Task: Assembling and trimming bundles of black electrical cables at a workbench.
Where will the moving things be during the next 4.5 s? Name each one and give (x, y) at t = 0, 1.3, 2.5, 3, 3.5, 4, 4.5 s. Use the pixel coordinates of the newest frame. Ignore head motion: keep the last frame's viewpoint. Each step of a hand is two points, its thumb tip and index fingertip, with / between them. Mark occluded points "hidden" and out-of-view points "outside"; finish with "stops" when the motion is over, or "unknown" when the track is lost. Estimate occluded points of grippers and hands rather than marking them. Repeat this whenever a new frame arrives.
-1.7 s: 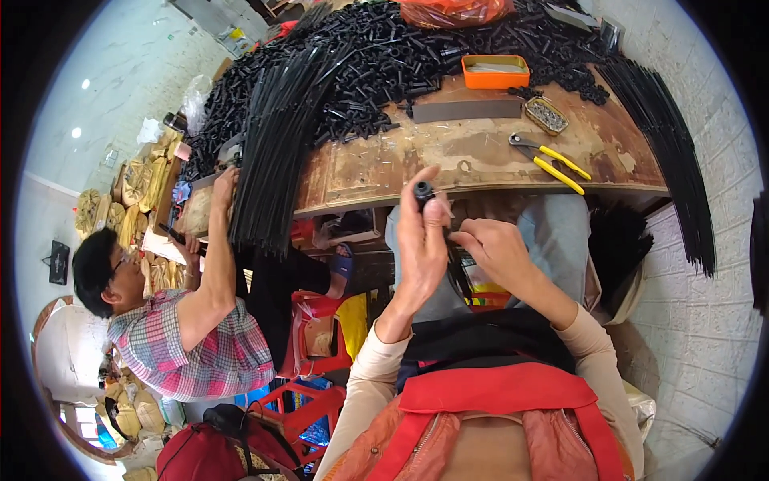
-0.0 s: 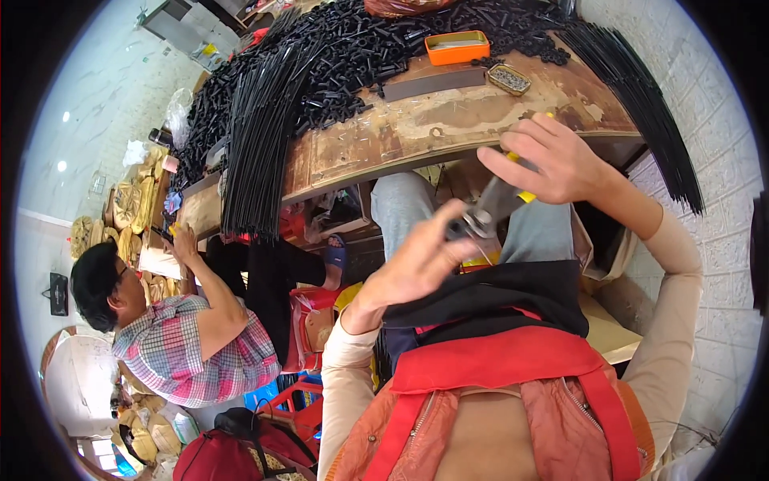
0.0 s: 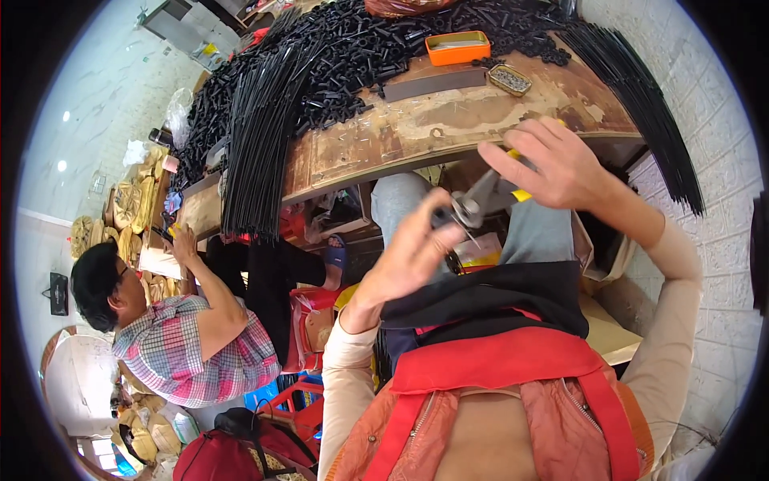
yellow-handled cutting pliers: (493, 186) (514, 221) (503, 201) (486, 231) (496, 220) (519, 89) (513, 73)
black rod bundle with round plastic cap: (447, 234) (463, 219) (453, 198) (446, 201) (453, 194) (440, 154) (444, 169)
left hand: (465, 237)/(467, 209) (481, 234)/(487, 190) (455, 195)/(474, 174) (420, 165)/(455, 210) (427, 159)/(458, 201) (434, 148)/(453, 158) (441, 166)/(461, 174)
right hand: (524, 181)/(489, 155) (539, 237)/(527, 201) (526, 228)/(522, 183) (496, 241)/(486, 250) (500, 234)/(509, 251) (540, 91)/(536, 85) (530, 84)/(529, 80)

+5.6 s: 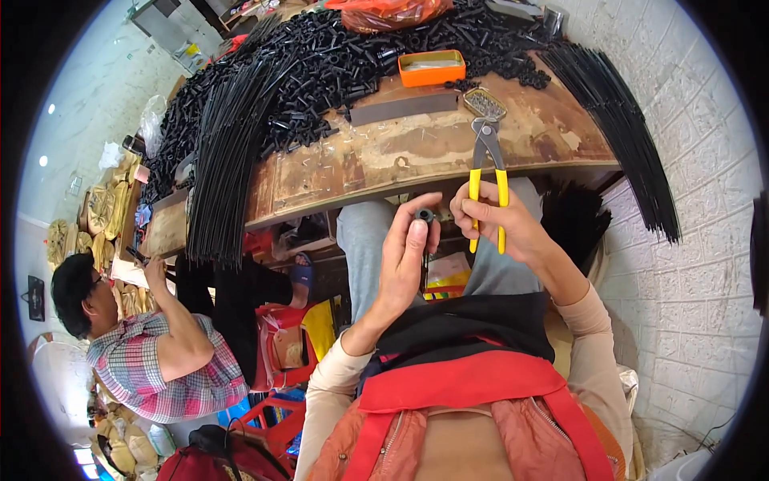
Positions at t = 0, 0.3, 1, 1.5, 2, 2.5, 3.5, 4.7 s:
yellow-handled cutting pliers: (488, 162) (502, 173) (494, 179) (481, 189) (478, 193) (458, 189) (474, 262) (544, 116)
black rod bundle with round plastic cap: (425, 228) (440, 230) (423, 231) (419, 233) (422, 232) (405, 224) (419, 244) hidden
left hand: (425, 222)/(439, 203) (438, 217)/(456, 195) (416, 216)/(442, 198) (408, 217)/(436, 198) (414, 218)/(440, 198) (394, 209)/(422, 182) (413, 239)/(433, 244) (305, 271)/(309, 268)
right hand: (467, 203)/(460, 205) (473, 216)/(467, 214) (458, 218)/(454, 211) (444, 219)/(443, 216) (442, 222)/(440, 221) (453, 219)/(454, 219) (478, 278)/(483, 304) (550, 119)/(554, 109)

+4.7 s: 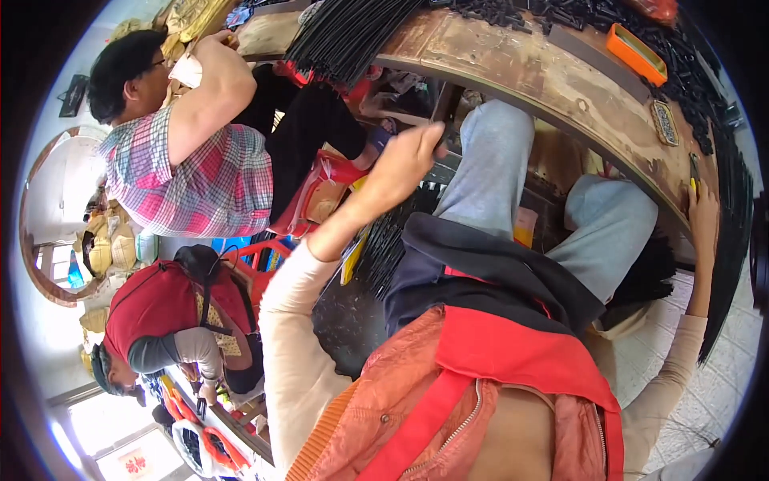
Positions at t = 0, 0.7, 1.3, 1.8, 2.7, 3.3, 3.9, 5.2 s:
yellow-handled cutting pliers: (693, 180) (694, 200) stops
bunch of thin black rods: hidden hidden hidden hidden (686, 89) (692, 104) (625, 52) (676, 126)
left hand: (435, 141)/(437, 141) (423, 173)/(425, 165) (428, 172)/(426, 163) (496, 120)/(504, 112) (677, 106)/(678, 131) (688, 123)/(689, 136) (622, 101)/(634, 107) (676, 123)/(680, 142)
right hand: (694, 186)/(700, 181) (715, 238)/(720, 240) (725, 218)/(723, 225) unknown

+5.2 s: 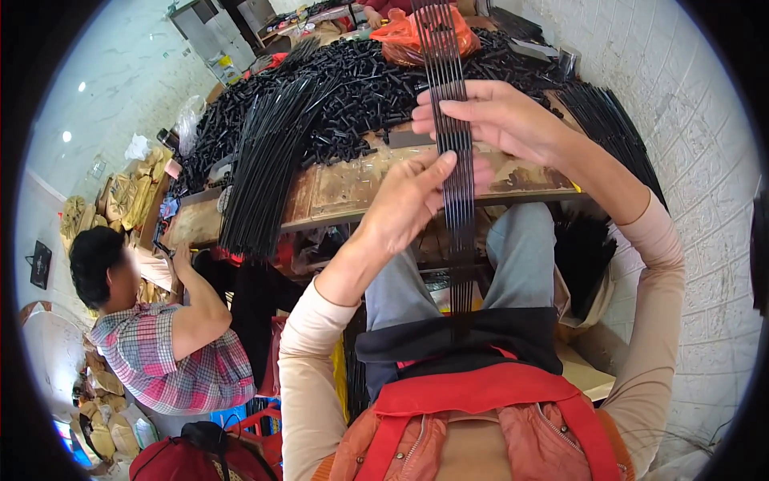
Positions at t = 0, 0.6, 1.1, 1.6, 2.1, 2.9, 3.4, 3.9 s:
bunch of thin black rods: (454, 156) (433, 174) (436, 158) (437, 163) (435, 161) stops
left hand: (452, 155)/(474, 159) (403, 124)/(421, 129) (430, 165)/(436, 152) (433, 171)/(441, 150) (437, 177)/(446, 148) (431, 173)/(442, 139) (440, 182)/(448, 146) (438, 181)/(445, 146)
right hand: (447, 105)/(421, 102) (434, 216)/(427, 211) (434, 212)/(428, 200) (451, 148)/(454, 160) (436, 154)/(441, 160) (444, 153)/(459, 169) (440, 130)/(458, 146) (433, 147)/(445, 154)

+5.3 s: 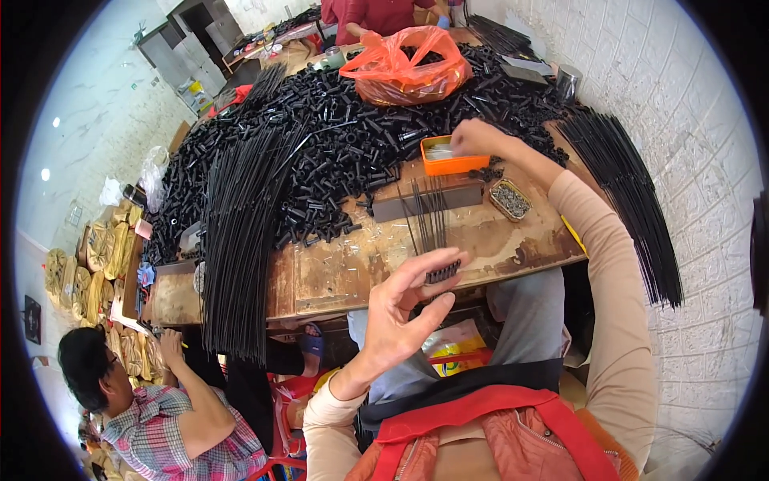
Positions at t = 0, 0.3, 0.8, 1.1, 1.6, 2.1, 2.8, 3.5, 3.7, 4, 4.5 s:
bunch of thin black rods: (433, 234) (425, 239) (432, 266) (435, 259) (427, 247) (434, 272) (434, 293) (434, 299) (439, 299) (434, 295) (433, 292)
thin silver wire pin: hidden hidden hidden hidden hidden (452, 234) (448, 243) (445, 253) (450, 259) (460, 249) (443, 251)
left hand: (448, 299)/(454, 252) (442, 293)/(450, 258) (444, 277)/(447, 240) (443, 270)/(447, 236) (439, 294)/(442, 259) (439, 256)/(434, 222) (430, 252)/(436, 233) (431, 263)/(439, 246) (439, 265)/(445, 244) (434, 262)/(440, 241) (433, 265)/(439, 239)
right hand: (457, 151)/(459, 151) (459, 152)/(459, 151) (459, 148)/(456, 144) (461, 148)/(461, 146) (459, 153)/(458, 153) (487, 246)/(470, 234) (492, 268)/(448, 247) (496, 267)/(467, 249) (491, 268)/(466, 251) (506, 259)/(489, 243) (484, 261)/(467, 252)

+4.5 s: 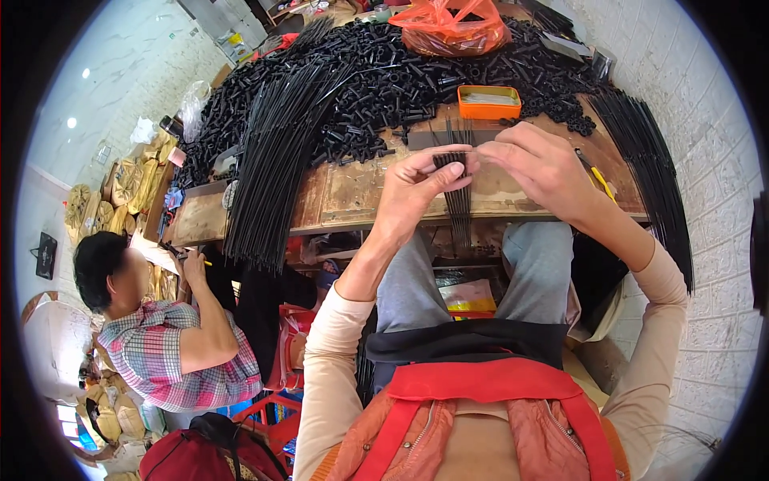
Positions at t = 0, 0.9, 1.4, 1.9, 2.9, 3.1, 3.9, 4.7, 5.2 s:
thin silver wire pin: (469, 150) (481, 147) (462, 148) (455, 159) (470, 257) (465, 257) (469, 270) (482, 267) (473, 263)
left hand: (459, 168)/(466, 149) (460, 168)/(467, 146) (453, 167)/(460, 145) (463, 207)/(466, 176) (445, 216)/(481, 185) stops
right hand: (505, 167)/(489, 151) (532, 168)/(509, 139) (510, 164)/(491, 139) (508, 123)/(497, 112) (488, 98)/(487, 95) (481, 132)/(476, 127) (483, 138)/(472, 126) (470, 116)/(463, 110) (488, 138)/(473, 125)

